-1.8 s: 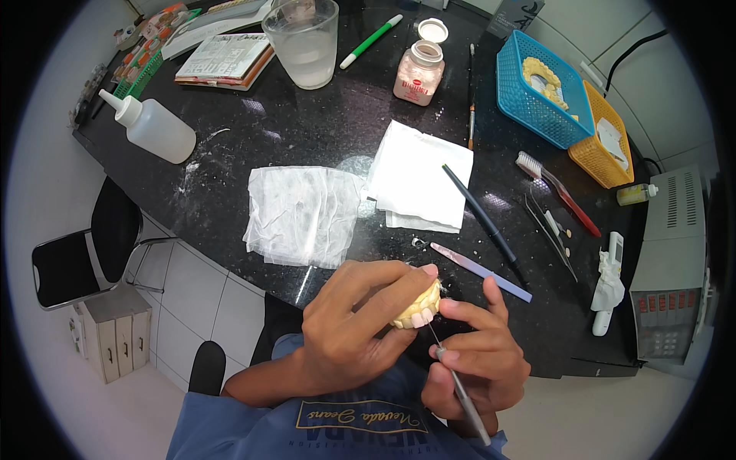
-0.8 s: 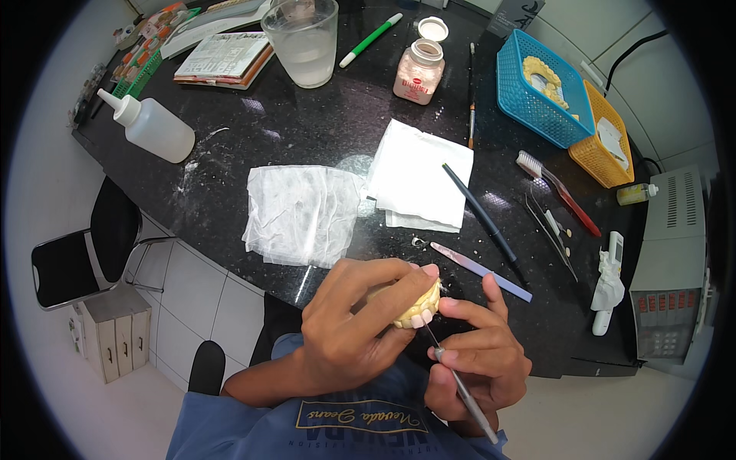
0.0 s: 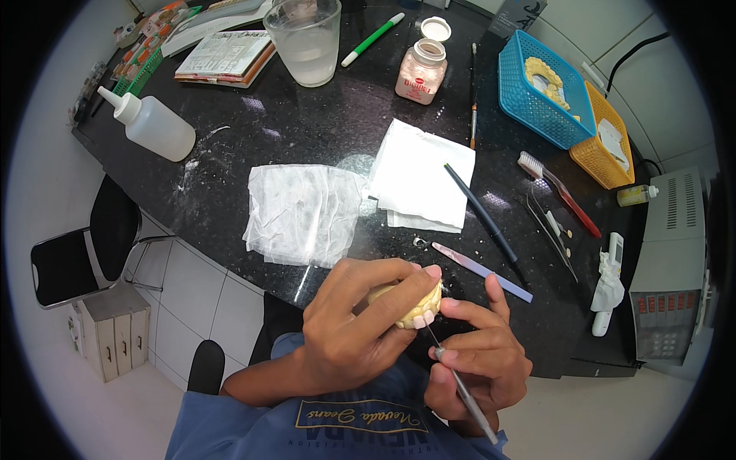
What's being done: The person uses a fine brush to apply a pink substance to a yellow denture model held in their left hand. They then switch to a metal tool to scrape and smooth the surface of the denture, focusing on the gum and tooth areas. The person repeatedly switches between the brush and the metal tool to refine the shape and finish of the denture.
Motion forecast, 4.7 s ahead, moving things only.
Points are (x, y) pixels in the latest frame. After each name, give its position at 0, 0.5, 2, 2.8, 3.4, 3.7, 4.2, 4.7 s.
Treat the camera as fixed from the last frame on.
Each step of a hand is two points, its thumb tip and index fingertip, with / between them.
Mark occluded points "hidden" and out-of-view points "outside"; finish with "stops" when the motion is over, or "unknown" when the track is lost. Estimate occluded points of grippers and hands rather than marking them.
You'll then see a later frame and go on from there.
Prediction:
yellow denture model: (419, 306) (408, 292) (403, 259) (415, 267) (411, 267) (411, 268) (411, 269) (406, 261)
silver metal carving tool: (463, 390) (439, 405) (553, 253) stops
fine black brush with white end: (474, 97) (474, 97) (474, 97) (543, 360) (505, 372) (499, 373) (504, 367) (438, 388)
left hand: (423, 306)/(431, 269) (412, 302)/(424, 260) (393, 271)/(408, 231) (397, 281)/(421, 236) (395, 277)/(419, 234) (395, 279)/(417, 235) (394, 283)/(415, 236) (404, 271)/(409, 233)
right hand: (427, 359)/(445, 355) (405, 384)/(423, 378) (504, 131)/(512, 124) (528, 361)/(542, 345) (466, 360)/(487, 345) (455, 360)/(483, 346) (467, 361)/(498, 346) (424, 409)/(432, 395)

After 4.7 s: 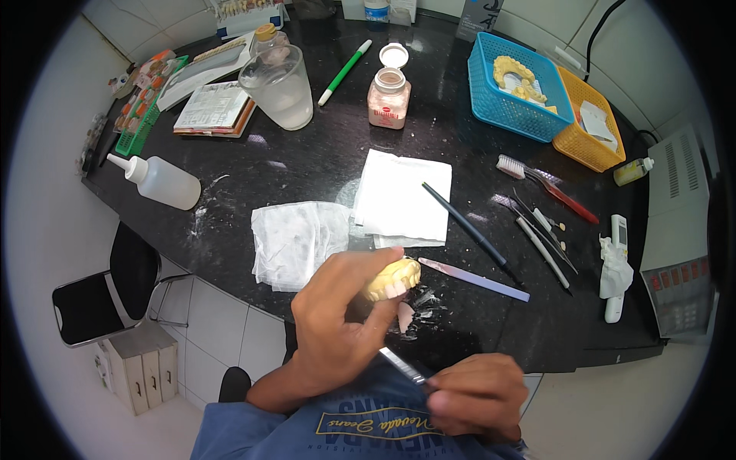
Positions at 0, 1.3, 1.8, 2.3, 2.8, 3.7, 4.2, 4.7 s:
fine black brush with white end: (435, 391) (469, 376) (478, 373) (473, 366) (467, 367) (464, 367) (467, 375) (477, 375)
right hand: (424, 411)/(427, 398) (447, 375)/(463, 361) (454, 373)/(475, 354) (451, 369)/(473, 349) (445, 365)/(464, 349) (443, 376)/(462, 350) (446, 378)/(464, 357) (456, 384)/(478, 361)

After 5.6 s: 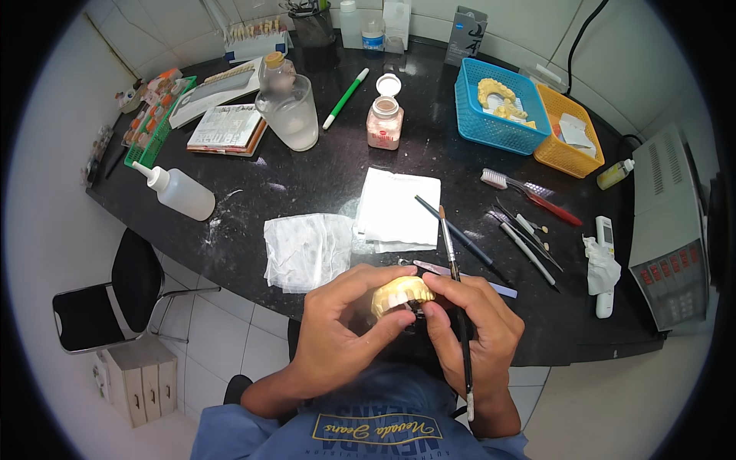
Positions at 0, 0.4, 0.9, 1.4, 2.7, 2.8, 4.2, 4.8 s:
yellow denture model: (401, 296) (416, 299) (390, 288) (386, 286) (384, 287) (385, 287) (381, 274) (376, 268)
fine black brush with white end: (460, 310) (497, 301) (490, 352) (470, 355) (466, 360) (466, 363) (580, 333) (460, 238)
left hand: (412, 317)/(408, 269) (402, 319)/(413, 264) (396, 313)/(374, 258) (397, 311)/(368, 253) (394, 316)/(367, 254) (394, 316)/(367, 254) (378, 294)/(374, 241) (368, 281)/(372, 237)
right hand: (429, 306)/(435, 277) (468, 301)/(472, 267) (467, 350)/(473, 327) (454, 361)/(476, 348) (449, 368)/(469, 350) (447, 371)/(467, 353) (564, 335)/(558, 312) (470, 249)/(471, 230)

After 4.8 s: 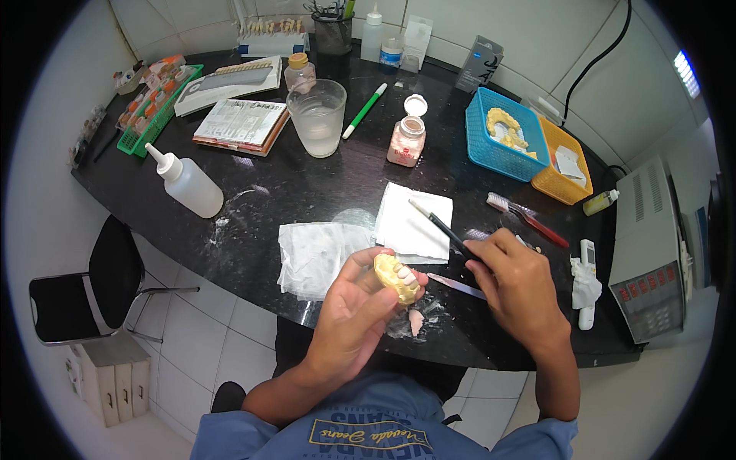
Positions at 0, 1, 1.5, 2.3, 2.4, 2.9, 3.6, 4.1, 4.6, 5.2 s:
yellow denture model: (397, 278) (390, 278) (322, 281) (352, 280) (366, 284) (372, 295) (447, 228) (450, 246) (434, 275) (430, 297)
silver metal carving tool: (523, 267) (523, 267) (523, 267) (523, 267) (523, 267) (523, 267) (521, 265) (520, 263) (545, 300) (464, 359)
fine black brush with white end: (469, 253) (470, 135) (444, 312) (477, 341) (471, 349) (453, 356) (511, 242) (491, 251) stops
left hand: (393, 290)/(390, 248) (392, 300)/(385, 251) (318, 290)/(311, 244) (361, 299)/(334, 249) (374, 302)/(343, 252) (390, 317)/(353, 267) (448, 234)/(446, 211) (447, 252)/(461, 228) (425, 284)/(450, 255) (413, 308)/(448, 277)
right hand: (477, 264)/(480, 247) (473, 138)/(486, 130) (426, 309)/(430, 293) (468, 355)/(478, 340) (463, 362)/(475, 346) (442, 371)/(458, 353) (515, 272)/(520, 246) (538, 290)/(541, 280) (534, 312)/(532, 301) (433, 357)/(458, 339)

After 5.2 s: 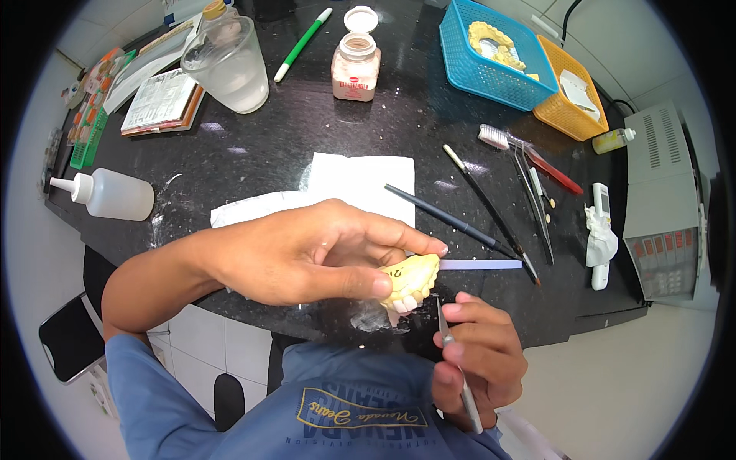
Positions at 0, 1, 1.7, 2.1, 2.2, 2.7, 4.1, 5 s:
silver metal carving tool: (457, 368) (455, 373) (456, 372) (454, 373) (458, 376) (459, 376) (481, 359) (462, 369)
right hand: (417, 362)/(448, 342) (414, 346)/(444, 342) (414, 345)/(441, 341) (415, 346)/(438, 341) (417, 347)/(442, 342) (416, 348)/(441, 342) (444, 333)/(470, 325) (417, 344)/(445, 334)

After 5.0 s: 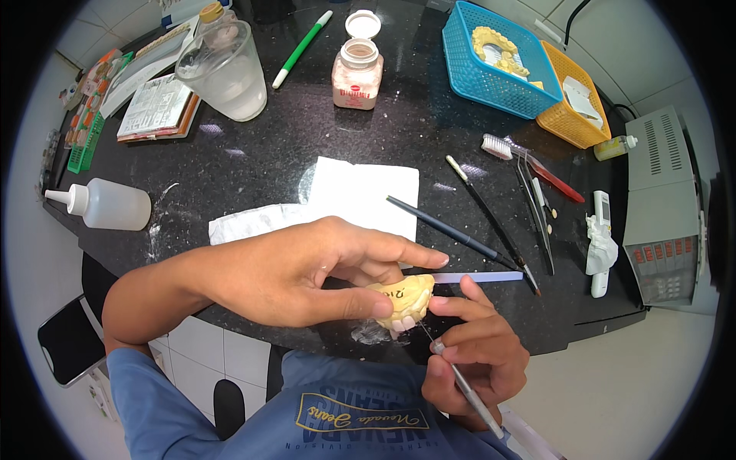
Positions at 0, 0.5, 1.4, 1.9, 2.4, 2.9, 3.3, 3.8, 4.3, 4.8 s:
left hand: (386, 321)/(439, 256) (389, 320)/(436, 256) (387, 321)/(433, 258) (390, 322)/(440, 279) (393, 318)/(435, 265) stops
right hand: (416, 357)/(444, 349) (416, 357)/(442, 349) (434, 358)/(457, 352) (418, 357)/(441, 345) (429, 363)/(465, 352) (421, 363)/(449, 362) (418, 359)/(446, 358) stops

